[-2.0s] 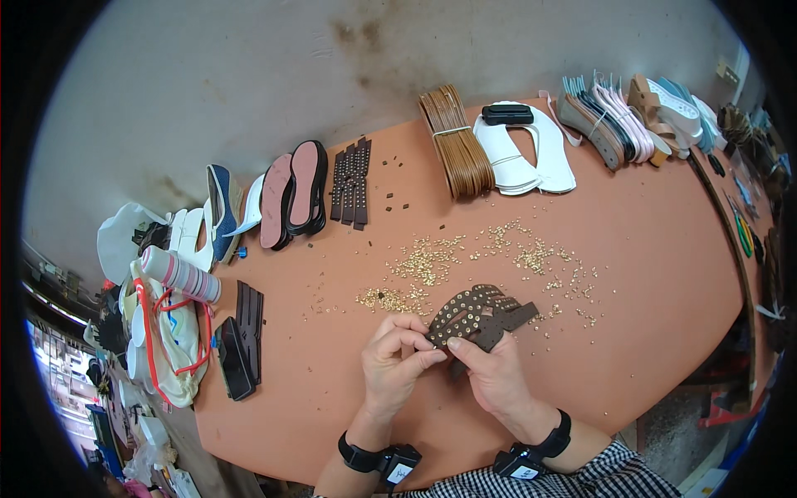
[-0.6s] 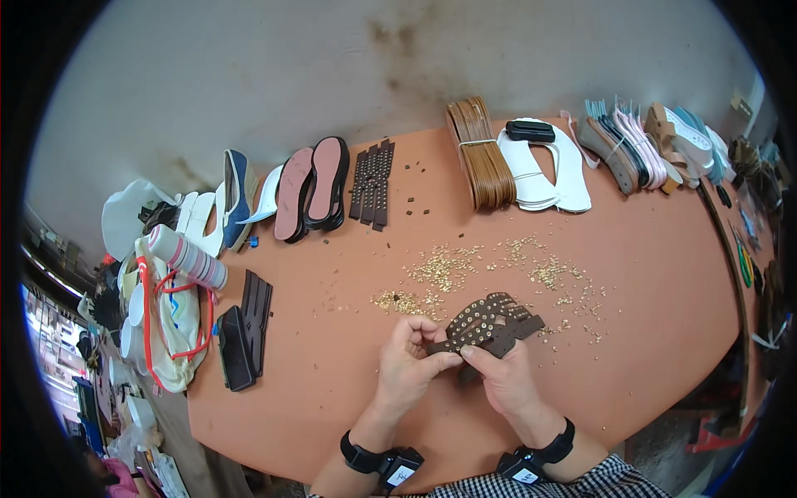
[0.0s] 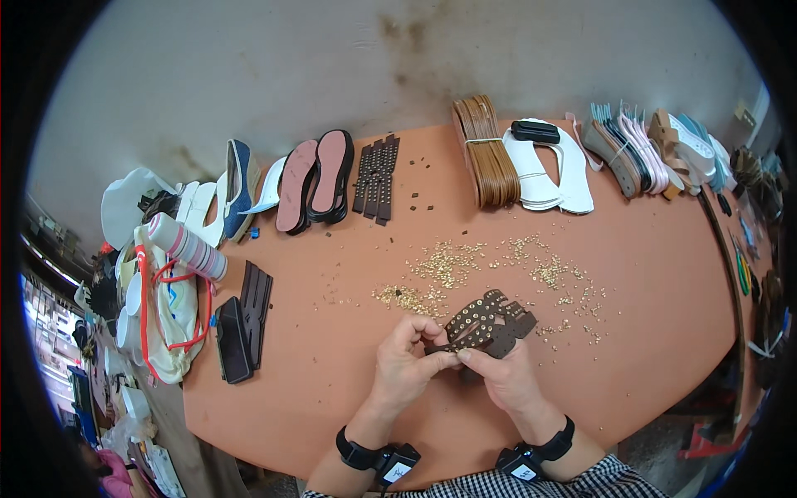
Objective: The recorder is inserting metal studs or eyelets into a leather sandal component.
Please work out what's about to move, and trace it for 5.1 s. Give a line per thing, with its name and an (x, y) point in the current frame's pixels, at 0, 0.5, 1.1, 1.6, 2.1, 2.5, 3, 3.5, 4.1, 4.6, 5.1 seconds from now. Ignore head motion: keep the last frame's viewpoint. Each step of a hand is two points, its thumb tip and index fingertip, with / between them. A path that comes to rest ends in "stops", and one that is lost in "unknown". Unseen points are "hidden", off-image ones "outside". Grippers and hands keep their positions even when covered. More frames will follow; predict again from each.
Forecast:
dark brown studded leather sandal upper: (486, 324) (485, 325) (483, 324) (487, 317) (484, 316) (486, 316) (491, 319) (417, 353) (432, 337) (423, 324) (423, 336)
left hand: (458, 356)/(438, 333) (457, 361)/(439, 340) (457, 362)/(454, 329) (399, 322)/(398, 314) (405, 306)/(398, 307) (404, 299)/(407, 293) (421, 303)/(424, 300) (365, 339)/(367, 336) (372, 306)/(372, 305) (363, 310)/(361, 308) (381, 319)/(383, 320)
right hand: (464, 353)/(466, 333) (463, 356)/(461, 337) (468, 342)/(467, 327) (470, 348)/(475, 320) (467, 347)/(476, 320) (489, 324)/(491, 310) (498, 338)/(497, 300) (455, 389)/(436, 364) (588, 329)/(477, 318) (593, 347)/(488, 316) (483, 331)/(463, 331)

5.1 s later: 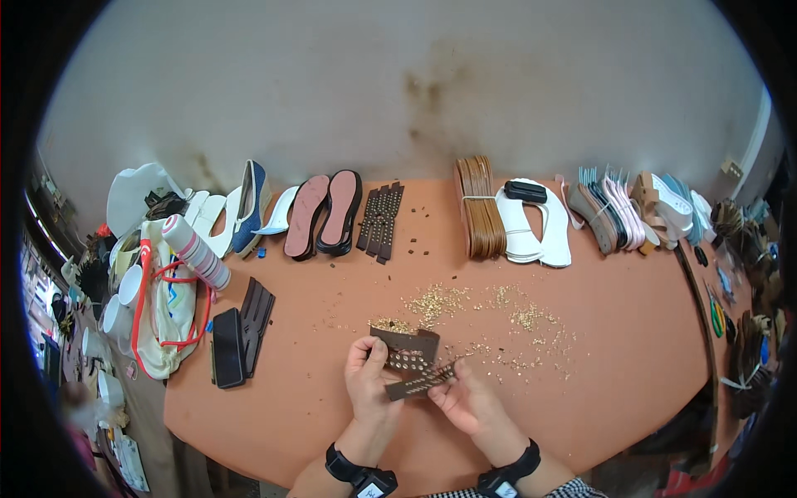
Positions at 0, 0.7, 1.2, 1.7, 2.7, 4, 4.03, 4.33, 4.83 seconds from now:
dark brown studded leather sandal upper: (412, 361) (462, 362) (459, 367) (458, 368) (454, 362) (489, 363) (488, 362) (475, 365) (466, 365)
left hand: (378, 342)/(379, 344) (399, 356)/(391, 352) (434, 383)/(428, 378) (440, 387)/(435, 378) (440, 376)/(421, 346) (384, 353)/(386, 346) (387, 353)/(388, 346) (396, 345)/(392, 341) (398, 349)/(398, 345)
right hand: (465, 361)/(447, 361) (461, 364)/(468, 349) (452, 374)/(447, 364) (454, 380)/(444, 366) (450, 375)/(441, 362) (509, 345)/(498, 336) (509, 345)/(498, 337) (480, 358)/(482, 341) (462, 365)/(462, 352)

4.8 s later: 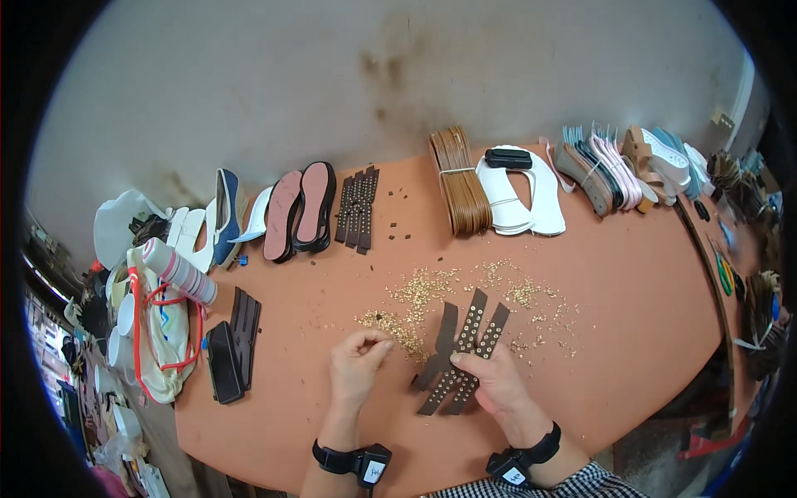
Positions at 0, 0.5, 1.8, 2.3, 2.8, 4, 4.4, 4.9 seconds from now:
dark brown studded leather sandal upper: (460, 355) (453, 354) (446, 358) (443, 364) (441, 368) (449, 355) stops
left hand: (388, 344)/(387, 340) (413, 368)/(406, 363) (434, 375)/(423, 368) (435, 382)/(411, 351) (437, 385)/(416, 345) (435, 364)/(426, 361) stops
right hand: (455, 355)/(453, 341) (447, 362)/(443, 347) (442, 375)/(432, 365) (443, 378)/(433, 367) (442, 384)/(433, 376) (448, 364)/(439, 354) (456, 360)/(443, 346) (449, 369)/(438, 355)

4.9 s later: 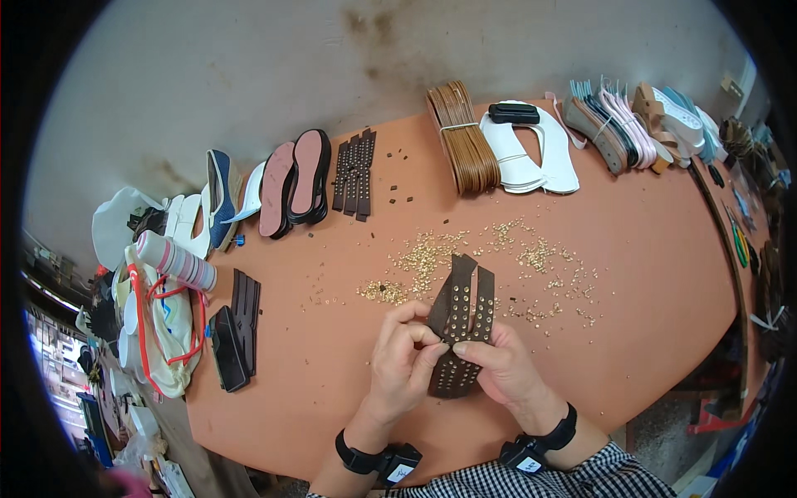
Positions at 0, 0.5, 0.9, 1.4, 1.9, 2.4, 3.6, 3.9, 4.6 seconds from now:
left hand: (443, 341)/(433, 339) (442, 343)/(431, 342) (441, 346)/(420, 333) (447, 344)/(424, 333) (442, 342)/(417, 320) (445, 344)/(422, 329) (396, 305)/(389, 306) (409, 324)/(402, 324) (448, 342)/(435, 340)
right hand: (460, 344)/(448, 329) (456, 348)/(446, 334) (453, 348)/(444, 332) (459, 346)/(451, 330) (455, 346)/(445, 329) (453, 352)/(447, 343) (470, 327)/(465, 313) (467, 327)/(463, 315) (456, 346)/(452, 333)

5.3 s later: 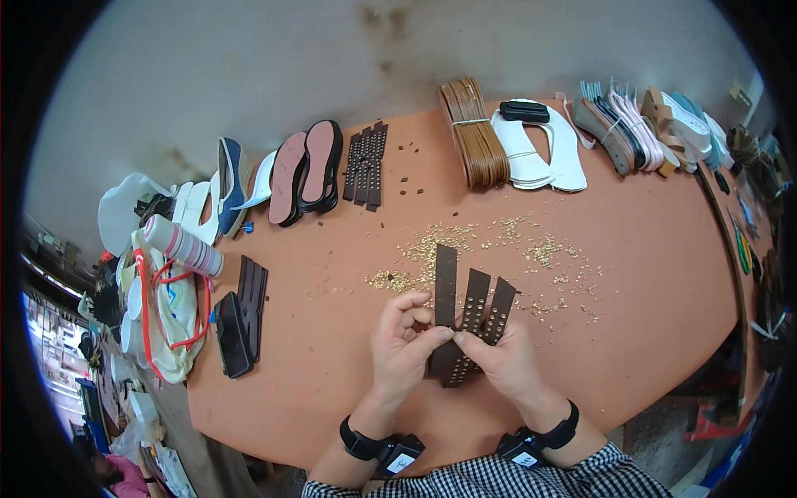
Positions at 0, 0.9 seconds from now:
dark brown studded leather sandal upper: (464, 324) (483, 317)
left hand: (444, 330)/(425, 296) (384, 289)/(380, 275)
right hand: (459, 334)/(451, 322) (480, 319)/(485, 307)

